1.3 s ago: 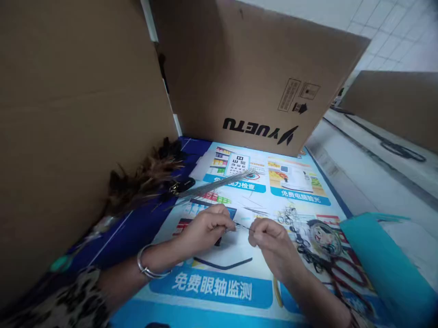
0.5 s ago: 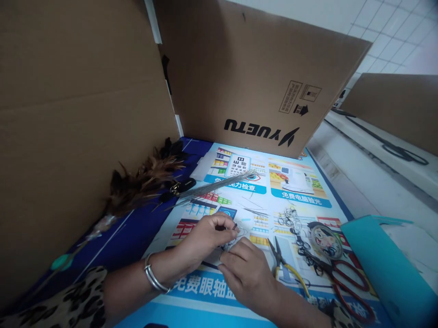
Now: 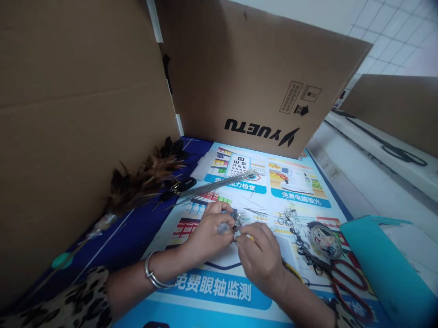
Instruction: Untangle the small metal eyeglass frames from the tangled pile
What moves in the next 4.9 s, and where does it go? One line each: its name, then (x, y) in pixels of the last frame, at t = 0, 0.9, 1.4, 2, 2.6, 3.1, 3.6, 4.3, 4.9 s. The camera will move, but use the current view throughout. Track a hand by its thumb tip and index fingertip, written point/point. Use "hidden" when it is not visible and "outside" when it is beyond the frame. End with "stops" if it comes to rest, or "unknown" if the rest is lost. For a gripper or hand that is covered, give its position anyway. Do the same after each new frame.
tangled bunch of thin silver metal pieces with a black tie: (235, 228) (238, 235) (240, 226) (240, 234) (240, 238) (240, 236) stops
left hand: (230, 228)/(234, 230) (237, 226)/(242, 230) (236, 229)/(241, 231) (241, 236)/(238, 242) (236, 240)/(237, 246) (235, 233)/(234, 237) (238, 233)/(237, 239) (241, 232)/(236, 236) (237, 233)/(237, 238)
right hand: (242, 243)/(236, 242) (247, 235)/(242, 236) (246, 231)/(245, 232) (244, 235)/(251, 239) (243, 238)/(255, 238) (246, 234)/(247, 237) (248, 237)/(243, 240) (248, 236)/(244, 239) (246, 237)/(242, 242)

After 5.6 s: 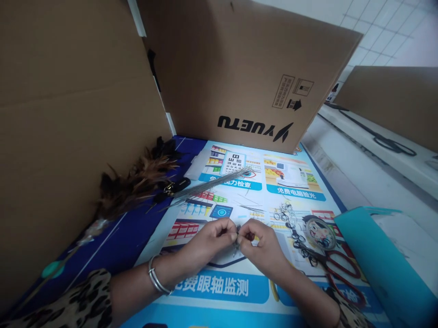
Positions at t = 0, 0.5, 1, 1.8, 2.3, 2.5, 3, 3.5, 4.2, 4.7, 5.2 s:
tangled bunch of thin silver metal pieces with a black tie: (237, 240) (238, 238) (237, 238) (236, 238) (234, 240) (234, 240) (234, 239) (230, 239) (227, 239) (227, 240) (221, 231)
left hand: (237, 235)/(234, 239) (238, 229)/(235, 235) (237, 229)/(234, 229) (233, 228)/(234, 232) (233, 230)/(233, 236) (232, 230)/(232, 235) (235, 232)/(240, 220) (237, 239)/(239, 234) (236, 236)/(240, 234) (237, 241)/(235, 240) (228, 231)/(231, 231)
right hand: (244, 239)/(241, 242) (245, 236)/(243, 239) (244, 234)/(244, 238) (244, 236)/(242, 239) (243, 238)/(241, 241) (243, 238)/(241, 241) (243, 238)/(242, 241) (249, 232)/(248, 236) (243, 238)/(232, 223) (243, 234)/(237, 236) (249, 242)/(253, 247)

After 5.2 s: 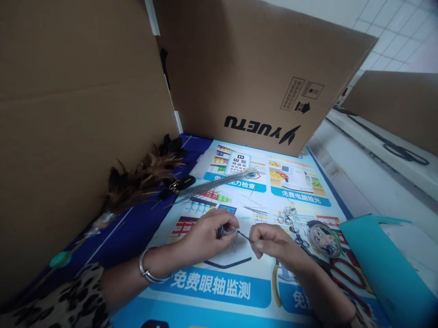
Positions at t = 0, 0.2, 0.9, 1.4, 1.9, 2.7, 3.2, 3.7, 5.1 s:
tangled bunch of thin silver metal pieces with a black tie: (226, 231) (231, 232) (234, 239) (238, 227) (244, 223) (241, 228) (240, 233) (237, 236) (238, 240)
left hand: (233, 232)/(236, 232) (230, 232)/(235, 241) (239, 235)/(239, 237) (229, 230)/(237, 232) (234, 228)/(243, 231) (234, 230)/(239, 235) (235, 230)/(237, 238) (236, 235)/(236, 237) (235, 243)/(233, 244)
right hand: (254, 245)/(258, 250) (252, 246)/(261, 254) (232, 265)/(227, 264) (243, 243)/(237, 242) (246, 236)/(240, 233) (246, 236)/(243, 236) (246, 238)/(242, 238) (244, 239)/(238, 237) (240, 239)/(250, 239)

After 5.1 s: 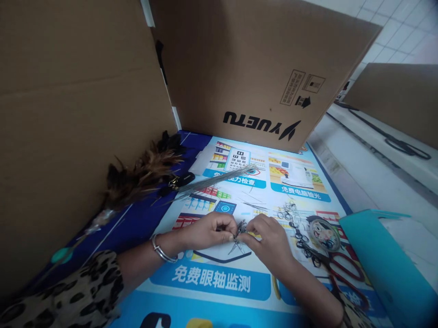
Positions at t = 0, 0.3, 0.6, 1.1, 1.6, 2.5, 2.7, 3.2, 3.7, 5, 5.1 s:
tangled bunch of thin silver metal pieces with a black tie: (237, 235) (238, 235) (240, 233) (240, 231) (237, 230) (240, 230) (240, 230) (239, 227) (238, 228) (229, 261) (228, 261)
left hand: (235, 238)/(232, 239) (237, 237)/(232, 237) (239, 233)/(234, 235) (236, 232)/(235, 238) (233, 232)/(230, 234) (240, 230)/(235, 233) (241, 227)/(235, 230) (239, 223)/(238, 228) (239, 222)/(239, 228) (243, 258)/(238, 258) (242, 260)/(238, 259)
right hand: (240, 234)/(250, 234) (240, 233)/(248, 237) (244, 229)/(249, 233) (243, 231)/(251, 231) (244, 232)/(243, 232) (247, 237)/(239, 233) (246, 239)/(239, 229) (246, 231)/(239, 225) (245, 230)/(239, 225) (256, 222)/(253, 223) (258, 221)/(255, 222)

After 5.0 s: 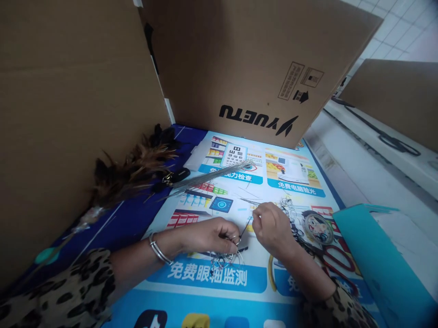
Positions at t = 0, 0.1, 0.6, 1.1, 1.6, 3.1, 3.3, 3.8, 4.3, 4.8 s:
tangled bunch of thin silver metal pieces with a black tie: (226, 257) (225, 258) (229, 243) (233, 228) (228, 232) (235, 222) (236, 223) (247, 213) (251, 216) (257, 217)
left hand: (240, 254)/(235, 254) (239, 256)/(235, 255) (237, 235)/(237, 235) (235, 219)/(236, 222) (233, 217)/(240, 218) (230, 224)/(228, 220) (231, 224)/(230, 221) (243, 219)/(239, 211) (244, 219)/(244, 211) (257, 214)/(253, 215)
right hand: (253, 218)/(250, 220) (255, 217)/(252, 218) (249, 218)/(245, 220) (245, 233)/(241, 219) (234, 239)/(235, 231) (251, 228)/(250, 229) (247, 229)/(247, 224) (257, 219)/(257, 215) (261, 214)/(258, 213) (258, 222)/(261, 223)

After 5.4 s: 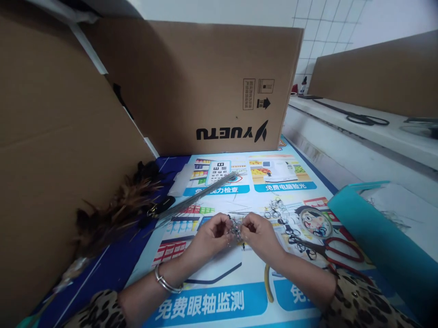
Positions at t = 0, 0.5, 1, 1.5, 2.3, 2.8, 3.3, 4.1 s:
tangled bunch of thin silver metal pieces with a black tie: (235, 231) (234, 231) (236, 228) (230, 228) (234, 229) (233, 220) (229, 219) (227, 220)
left hand: (236, 235)/(231, 229) (228, 228)/(224, 226) (231, 235)/(232, 219) (227, 226)/(223, 222) (233, 231)/(231, 231) (223, 219)/(222, 222) (219, 217)/(220, 222) (218, 220)/(219, 227)
right hand: (242, 228)/(246, 233) (243, 221)/(249, 228) (245, 217)/(250, 223) (241, 227)/(240, 224) (242, 231)/(236, 229) (244, 223)/(247, 222) (240, 223)/(243, 222) (242, 219)/(242, 219)

